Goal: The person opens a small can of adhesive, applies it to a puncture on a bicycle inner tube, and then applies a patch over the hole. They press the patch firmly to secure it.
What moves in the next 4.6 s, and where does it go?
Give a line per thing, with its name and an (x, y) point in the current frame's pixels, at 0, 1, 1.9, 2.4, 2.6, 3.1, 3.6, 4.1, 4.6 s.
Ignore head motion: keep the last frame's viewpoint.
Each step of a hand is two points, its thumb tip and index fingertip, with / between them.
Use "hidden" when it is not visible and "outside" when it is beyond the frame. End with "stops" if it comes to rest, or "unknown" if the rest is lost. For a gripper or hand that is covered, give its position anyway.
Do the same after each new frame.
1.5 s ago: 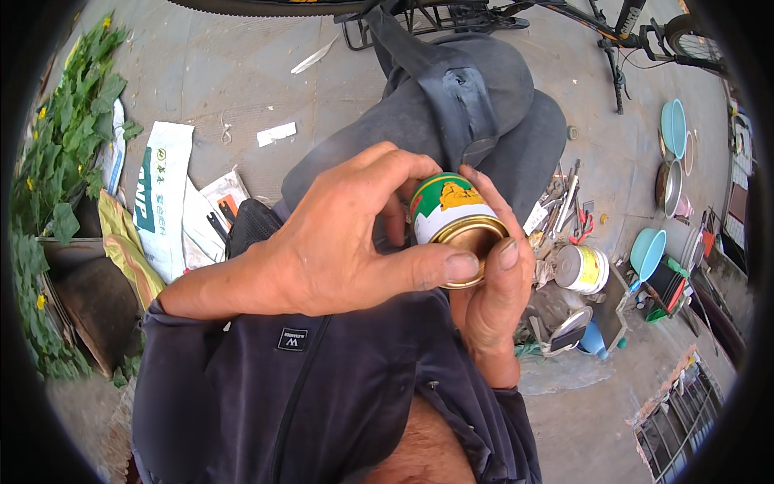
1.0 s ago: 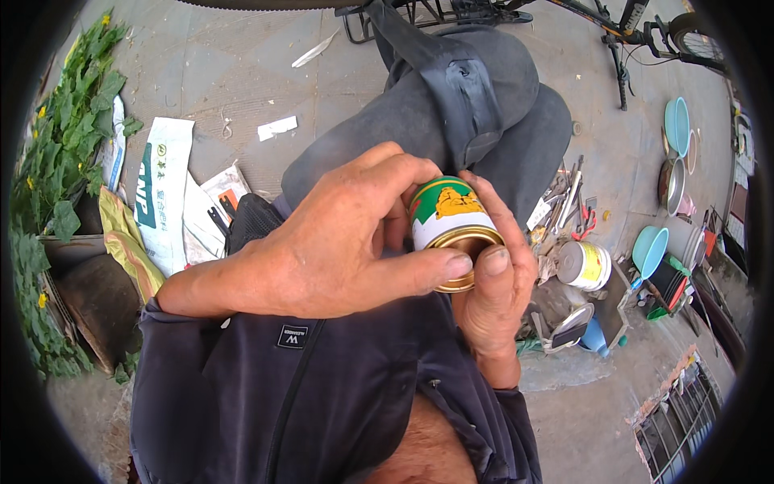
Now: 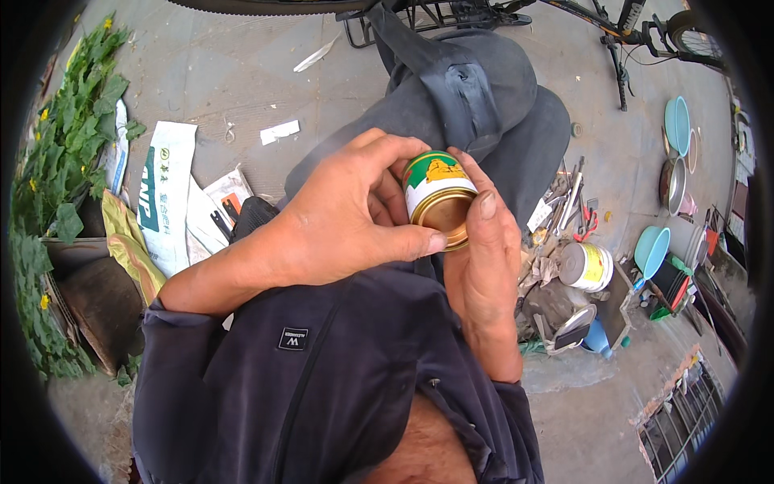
small green and white adhesive can with gold lid: (441, 198) (446, 187) (490, 168) (486, 178) (486, 195) (476, 217) (475, 240) (591, 185) (514, 170)
left hand: (432, 242)/(428, 160) (437, 189)/(420, 148) (448, 106)/(451, 170) (502, 206)/(463, 149) (499, 236)/(475, 150) (492, 238)/(477, 158) (481, 247)/(474, 176) (359, 78)/(363, 79) (338, 89)/(345, 102)
right hand: (490, 185)/(450, 155) (451, 213)/(463, 151) (438, 205)/(488, 135) (428, 208)/(501, 142) (429, 214)/(509, 151) (435, 225)/(515, 168) (429, 252)/(512, 198) (580, 174)/(605, 182) (504, 168)/(525, 171)

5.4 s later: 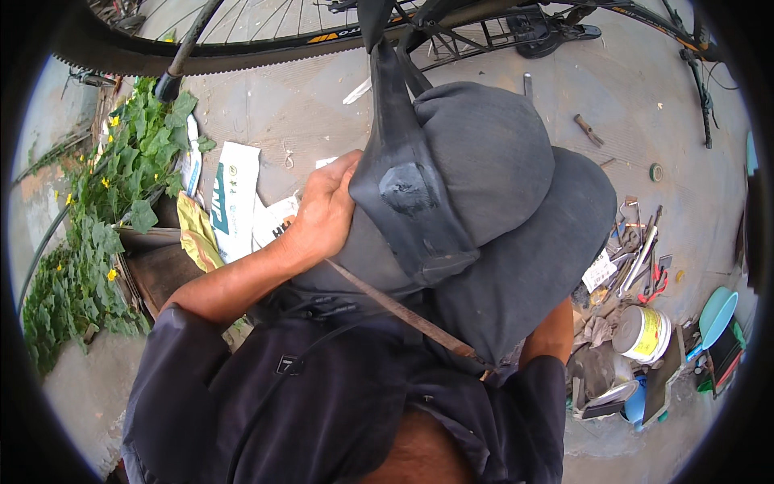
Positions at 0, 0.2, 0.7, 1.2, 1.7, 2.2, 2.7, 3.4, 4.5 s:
silver foil strip of round tire patches: (319, 175) (319, 175) (319, 175) (319, 175) (319, 175) (319, 175) (319, 175) (319, 175) (337, 165)
left hand: (359, 161)/(377, 167) (359, 161)/(375, 167) (327, 123)/(347, 134) (56, 164)/(84, 118) (111, 203)/(138, 175) (140, 165)/(176, 143) (151, 150)/(190, 133) (124, 123)/(168, 107) (354, 177)/(355, 162)
right hand: (560, 218)/(567, 223) (559, 218)/(565, 222) (607, 260)/(605, 252) (340, 300)/(312, 263) (229, 217)/(222, 229) (179, 203)/(175, 220) (190, 189)/(187, 211) outside/(304, 246) (634, 285)/(634, 271)

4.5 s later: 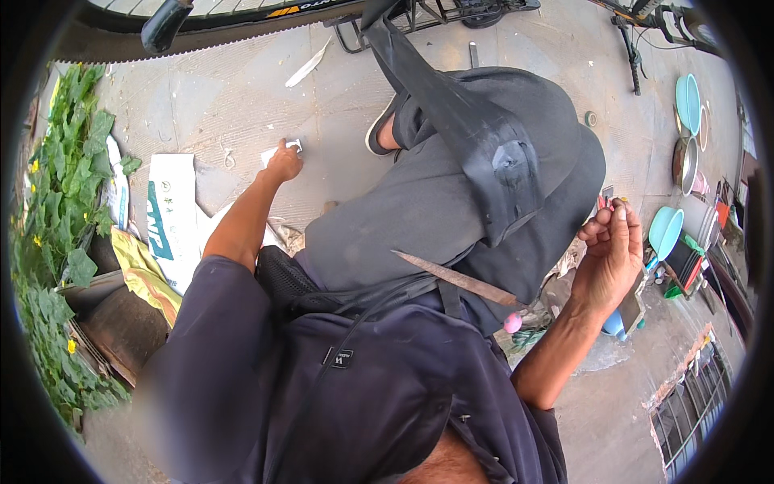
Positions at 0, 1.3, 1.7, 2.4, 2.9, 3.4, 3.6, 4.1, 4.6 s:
silver foil strip of round tire patches: (281, 152) (290, 159) (292, 162) (284, 176) (306, 161) (290, 110) (275, 145) (366, 275) (479, 283)
left hand: (299, 163)/(296, 147) (289, 159)/(284, 152) (289, 156)/(286, 151) (285, 176)/(273, 180) (294, 164)/(294, 168) (281, 110)/(284, 122) (257, 134)/(277, 152) (365, 344)/(350, 338) (415, 345)/(375, 345)
right hand: (622, 211)/(619, 201) (607, 208)/(603, 198) (609, 206)/(606, 198) (618, 208)/(613, 200) (618, 206)/(614, 197) (622, 197)/(619, 184) (559, 252)/(586, 220) (424, 283)/(425, 272) (611, 289)/(608, 272)

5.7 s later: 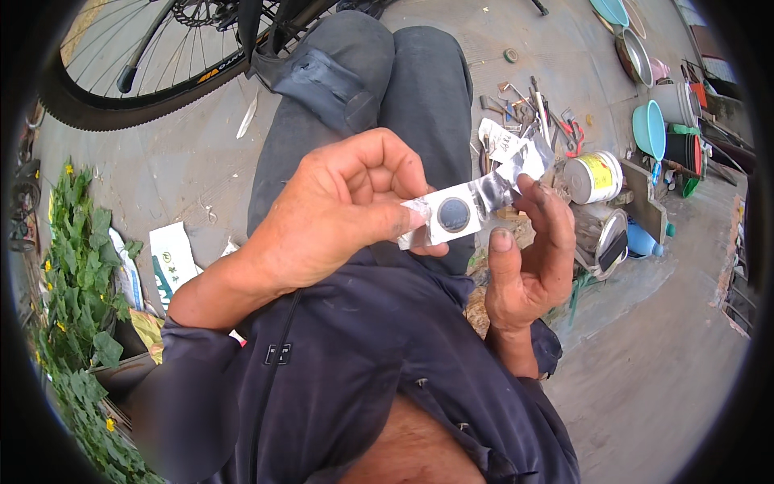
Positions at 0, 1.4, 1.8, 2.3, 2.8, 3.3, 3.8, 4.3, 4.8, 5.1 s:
silver foil strip of round tire patches: (474, 200) (455, 164) (435, 145) (442, 216) (451, 202) (465, 192) (472, 191) stops
left hand: (416, 215)/(419, 182) (423, 202)/(440, 188) (425, 202)/(430, 192) (436, 198)/(432, 204) (436, 190)/(438, 191) (450, 195)/(451, 189) (442, 191)/(445, 188) (444, 196)/(449, 195) (442, 194)/(443, 192) (445, 197)/(447, 198)
right hand: (497, 230)/(540, 189) (470, 224)/(459, 195) (447, 223)/(445, 197) (454, 224)/(446, 204) (464, 219)/(455, 189) (452, 221)/(466, 189) (456, 204)/(451, 182) (454, 201)/(453, 179) (452, 203)/(446, 182) (451, 206)/(448, 186)

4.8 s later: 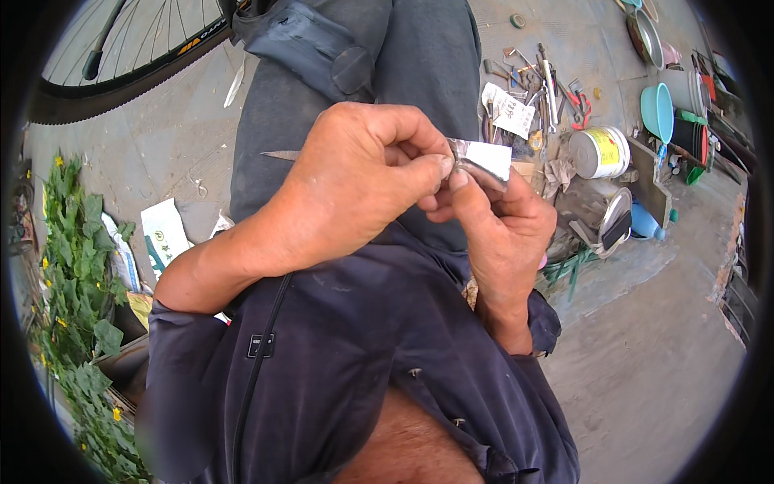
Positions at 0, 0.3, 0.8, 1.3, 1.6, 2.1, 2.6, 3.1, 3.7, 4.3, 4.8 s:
silver foil strip of round tire patches: (480, 162) (480, 164) (477, 165) (474, 157) (481, 153) (479, 152) (471, 150) (462, 160) (464, 147) (485, 154) (466, 174)
left hand: (445, 165)/(447, 162) (449, 169)/(451, 169) (443, 164)/(445, 167) (436, 153)/(437, 155) (443, 171)/(440, 160) (434, 151)/(435, 155) (426, 140)/(424, 147) (412, 140)/(420, 146) (407, 128)/(408, 129) (405, 135)/(407, 137) (426, 159)/(420, 160)
right hand: (456, 175)/(450, 151) (455, 178)/(452, 155) (456, 177)/(449, 158) (458, 174)/(446, 154) (466, 172)/(453, 154) (480, 166)/(458, 149) (493, 163)/(461, 157) (498, 164)/(458, 177) (514, 154)/(460, 146) (542, 159)/(534, 116) (463, 190)/(474, 135)

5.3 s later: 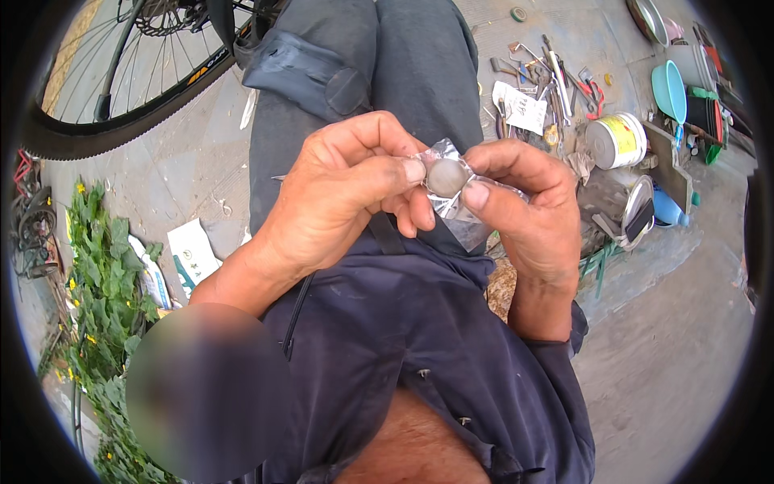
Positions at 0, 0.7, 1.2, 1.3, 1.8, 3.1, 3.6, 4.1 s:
silver foil strip of round tire patches: (457, 191) (461, 183) (454, 183) (450, 182) (442, 171) (427, 202) (419, 228) (417, 210)
left hand: (411, 158)/(412, 165) (420, 191)/(437, 168) (420, 181)/(436, 166) (419, 179)/(434, 164) (412, 185)/(426, 160) (397, 189)/(403, 183) (395, 197)/(396, 191) (396, 183)/(397, 180)
right hand: (462, 192)/(456, 165) (469, 184)/(464, 150) (465, 193)/(464, 154) (461, 198)/(460, 160) (449, 207)/(451, 171) (436, 204)/(433, 182) (429, 203)/(422, 182) (430, 190)/(423, 172)

